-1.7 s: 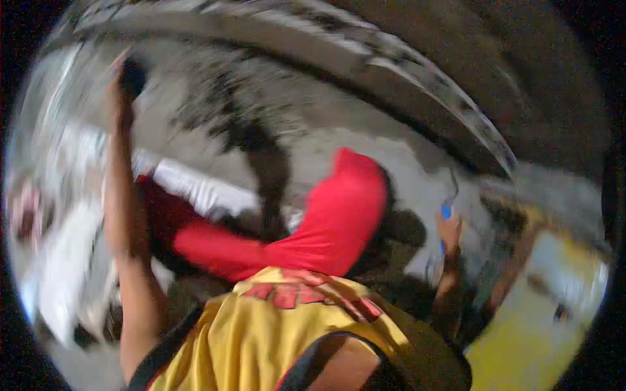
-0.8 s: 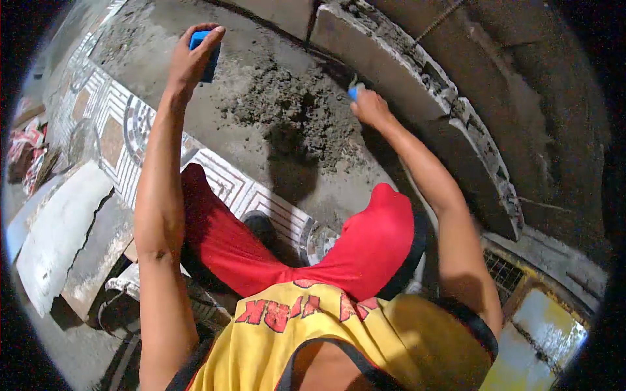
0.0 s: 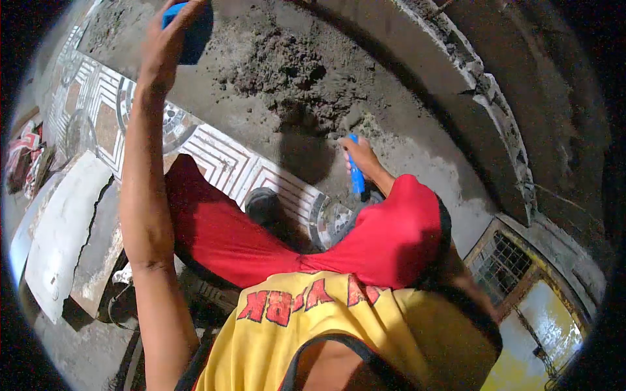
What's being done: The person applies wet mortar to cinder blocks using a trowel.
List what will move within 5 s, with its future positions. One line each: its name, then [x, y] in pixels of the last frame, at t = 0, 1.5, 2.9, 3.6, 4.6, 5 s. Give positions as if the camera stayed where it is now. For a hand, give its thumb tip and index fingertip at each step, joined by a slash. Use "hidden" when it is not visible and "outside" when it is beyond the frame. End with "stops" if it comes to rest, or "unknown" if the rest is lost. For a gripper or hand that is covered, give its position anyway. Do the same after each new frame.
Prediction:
metal trowel with blue handle: [352, 135] [364, 112] [526, 249] [529, 239] [526, 227] [524, 238]
small blue plastic container: [190, 31] [188, 36] [172, 70] [167, 76] [167, 69] [160, 87]
left hand: outside [200, 9]/[203, 10] [183, 36]/[185, 39] [181, 39]/[182, 48] [177, 38]/[178, 43] [157, 51]/[171, 57]
right hand: [341, 141]/[347, 148] [360, 123]/[368, 126] [529, 251]/[522, 250] [530, 228]/[523, 228] [528, 220]/[526, 221] [518, 238]/[519, 240]

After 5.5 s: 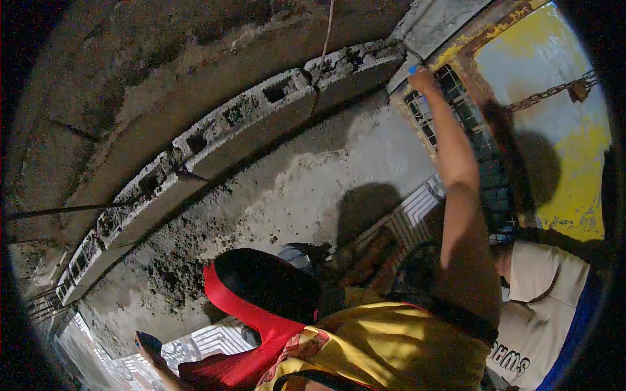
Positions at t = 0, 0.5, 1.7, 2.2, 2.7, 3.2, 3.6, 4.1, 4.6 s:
metal trowel with blue handle: [414, 66] [399, 82] [409, 82] [398, 76] [354, 109] [183, 252] [178, 261] [234, 250] [216, 252]
small blue plastic container: [150, 343] [147, 334] [147, 339] [145, 332] [143, 331] [114, 334] [118, 357] hidden hidden
left hand: [134, 334]/[138, 329] [132, 325]/[137, 322] [134, 331]/[138, 326] [131, 325]/[134, 320] [134, 324]/[136, 319] [101, 344]/[100, 334] [107, 364]/[107, 356] [107, 357]/[110, 352] unknown
right hand: [406, 72]/[414, 74] [390, 95]/[400, 94] [414, 95]/[415, 83] [390, 90]/[396, 89] [352, 126]/[360, 113] [190, 260]/[190, 246] [186, 259]/[179, 253] [238, 255]/[239, 243] unknown

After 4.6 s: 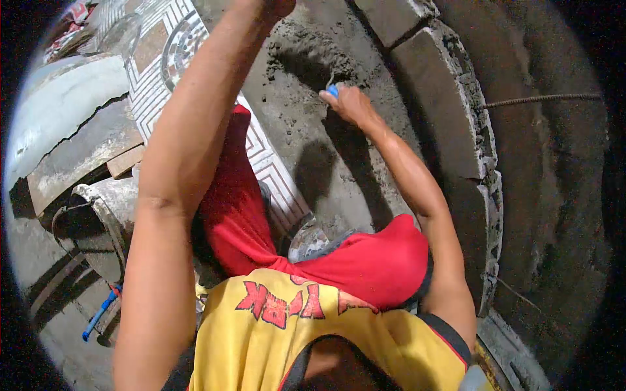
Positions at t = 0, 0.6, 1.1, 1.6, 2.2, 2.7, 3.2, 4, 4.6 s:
metal trowel with blue handle: [385, 178] [388, 151] outside [593, 116] hidden hidden hidden hidden hidden
small blue plastic container: hidden outside [164, 54] hidden hidden hidden hidden hidden hidden

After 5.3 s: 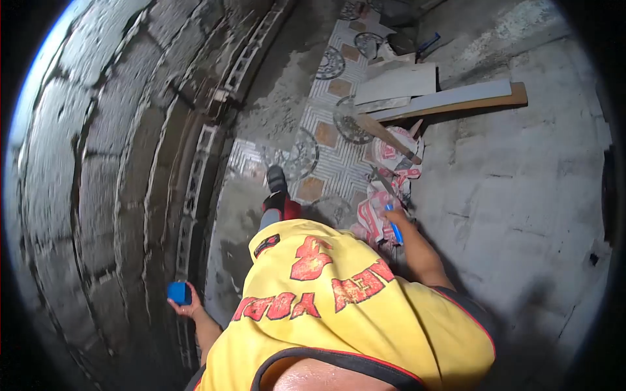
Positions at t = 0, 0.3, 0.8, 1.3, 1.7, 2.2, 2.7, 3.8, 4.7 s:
metal trowel with blue handle: [389, 203] [401, 143] [408, 69] [376, 22] [323, 15] [310, 34] [306, 32] [299, 45] [312, 24]
small blue plastic container: [179, 293] [183, 143] [251, 20] [289, 8] [292, 17] [289, 32] [295, 25] [281, 24] [303, 31]
left hand: [168, 298]/[169, 289] [167, 136]/[175, 137] [246, 11]/[252, 18] [287, 5]/[288, 8] [293, 15]/[291, 17] [291, 31]/[289, 30] [296, 25]/[294, 23] [283, 19]/[281, 23] [303, 29]/[300, 33]
right hand: [381, 215]/[387, 217] [399, 190]/[401, 194] [403, 75]/[408, 79] [376, 26]/[379, 26] [324, 18]/[326, 17] [313, 36]/[314, 34] [310, 32]/[309, 31] [301, 44]/[304, 44] [313, 28]/[316, 28]

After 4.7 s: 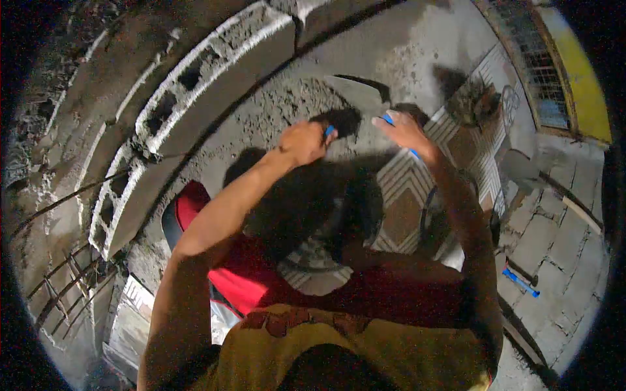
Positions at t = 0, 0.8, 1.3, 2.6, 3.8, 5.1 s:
metal trowel with blue handle: [379, 109] [381, 149] [332, 144] [334, 156] [338, 107] [334, 145]
small blue plastic container: [329, 133] [229, 126] [271, 198] [267, 212] [264, 227] hidden
left hand: [331, 133]/[317, 134] [255, 125]/[239, 121] [282, 215]/[277, 187] [274, 226]/[262, 204] [273, 238]/[265, 213] [283, 255]/[276, 240]
right hand: [371, 127]/[381, 123] [375, 161]/[377, 166] [331, 156]/[342, 149] [329, 159]/[338, 162] [342, 125]/[349, 117] [335, 156]/[345, 158]

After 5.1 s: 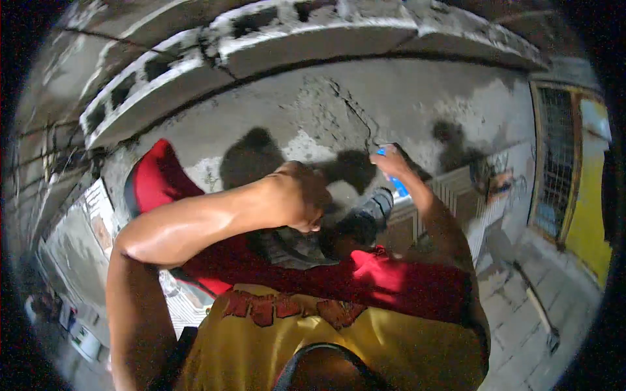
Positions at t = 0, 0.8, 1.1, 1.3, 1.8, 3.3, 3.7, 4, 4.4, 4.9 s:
metal trowel with blue handle: [379, 149] [216, 127] [84, 107] [74, 104] [140, 101] [87, 151] [80, 144] [104, 118] [114, 112] [232, 96]
small blue plastic container: hidden hidden [311, 201] [287, 202] [296, 206] [307, 198] [302, 206] [303, 198] [312, 192] [291, 201]
left hand: [314, 226]/[308, 208] [293, 233]/[301, 205] [303, 212]/[311, 194] [274, 217]/[288, 194] [291, 217]/[294, 197] [302, 202]/[299, 189] [292, 212]/[301, 196] [297, 210]/[304, 184] [308, 203]/[309, 183] [295, 215]/[304, 191]
right hand: [375, 158]/[382, 164] [225, 133]/[245, 129] [93, 112]/[101, 95] [82, 111]/[83, 88] [144, 108]/[139, 94] [92, 170]/[105, 142] [91, 149]/[91, 137] [126, 117]/[109, 103] [128, 125]/[126, 102] [246, 122]/[255, 90]

